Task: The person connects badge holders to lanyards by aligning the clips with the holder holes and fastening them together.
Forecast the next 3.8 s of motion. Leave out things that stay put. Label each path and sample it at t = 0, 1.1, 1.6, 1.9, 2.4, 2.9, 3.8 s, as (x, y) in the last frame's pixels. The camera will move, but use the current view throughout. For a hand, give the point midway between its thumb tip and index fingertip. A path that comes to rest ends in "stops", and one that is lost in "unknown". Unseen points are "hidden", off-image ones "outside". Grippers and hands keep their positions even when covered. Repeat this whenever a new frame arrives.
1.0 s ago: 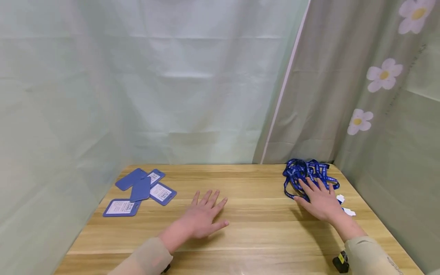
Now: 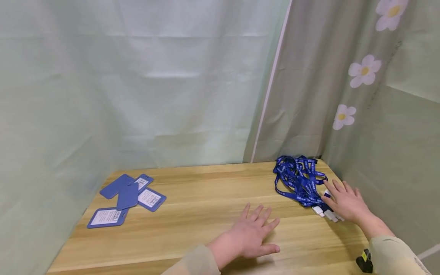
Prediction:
blue lanyard with white clip: hidden hidden hidden hidden (308, 204) (306, 196) (309, 165)
right hand: (316, 190) (308, 216) (286, 217) (286, 210) (317, 216) (316, 201) (329, 143)

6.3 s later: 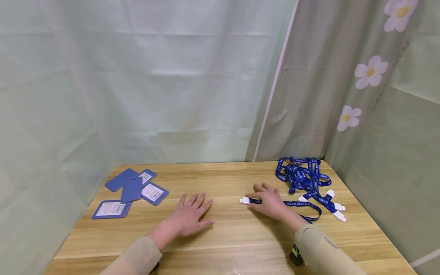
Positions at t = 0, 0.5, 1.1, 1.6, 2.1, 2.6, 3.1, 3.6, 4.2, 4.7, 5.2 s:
blue badge holder with white card: (154, 193) (154, 193) (155, 191) (162, 192) (184, 193) (190, 194) (209, 195) (207, 195) (213, 194) (216, 195) (218, 195)
left hand: (205, 211) (194, 208) (158, 203) (164, 203) (185, 202) (184, 202) (201, 202) (190, 196) (196, 193) unknown
right hand: (240, 202) (235, 201) (236, 201) (243, 199) (243, 199) (243, 199) (243, 198) (245, 196) (245, 192) (239, 194) (236, 194)

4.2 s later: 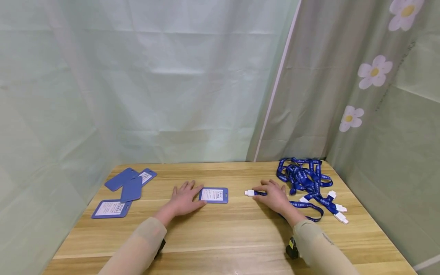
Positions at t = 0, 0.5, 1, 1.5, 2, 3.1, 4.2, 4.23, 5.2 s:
blue lanyard with white clip: (294, 204) (290, 203) (288, 204) (286, 204) (286, 204) (286, 204) (284, 203) (284, 203) hidden
right hand: (246, 193) (240, 195) (237, 195) stops

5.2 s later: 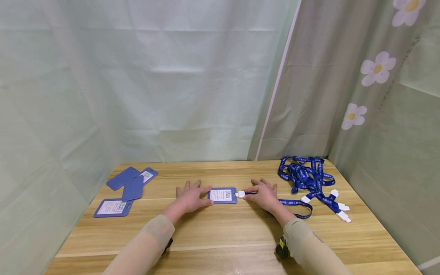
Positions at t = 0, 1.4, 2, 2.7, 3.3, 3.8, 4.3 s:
blue badge holder with white card: hidden (223, 195) (222, 195) (209, 193) (201, 187) (203, 188) (210, 191)
blue lanyard with white clip: hidden (284, 201) (284, 202) (252, 195) (250, 189) (253, 187) (250, 190)

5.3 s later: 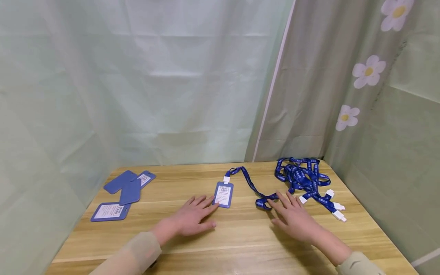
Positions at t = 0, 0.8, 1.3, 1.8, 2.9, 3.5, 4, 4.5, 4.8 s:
blue badge holder with white card: (223, 194) (229, 191) (238, 188) (241, 184) (239, 181) stops
left hand: (210, 214) (221, 210) (230, 205) (235, 200) (234, 197) unknown
right hand: (262, 210) (254, 206) (257, 196) (257, 192) (256, 193) (269, 194) (296, 198) (295, 197) (292, 197)

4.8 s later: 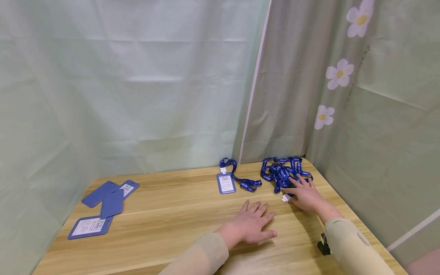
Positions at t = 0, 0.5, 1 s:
blue lanyard with white clip: (291, 194) (290, 185) (296, 169)
left hand: (270, 223) (267, 212) (261, 191)
right hand: (279, 196) (279, 187) (287, 156)

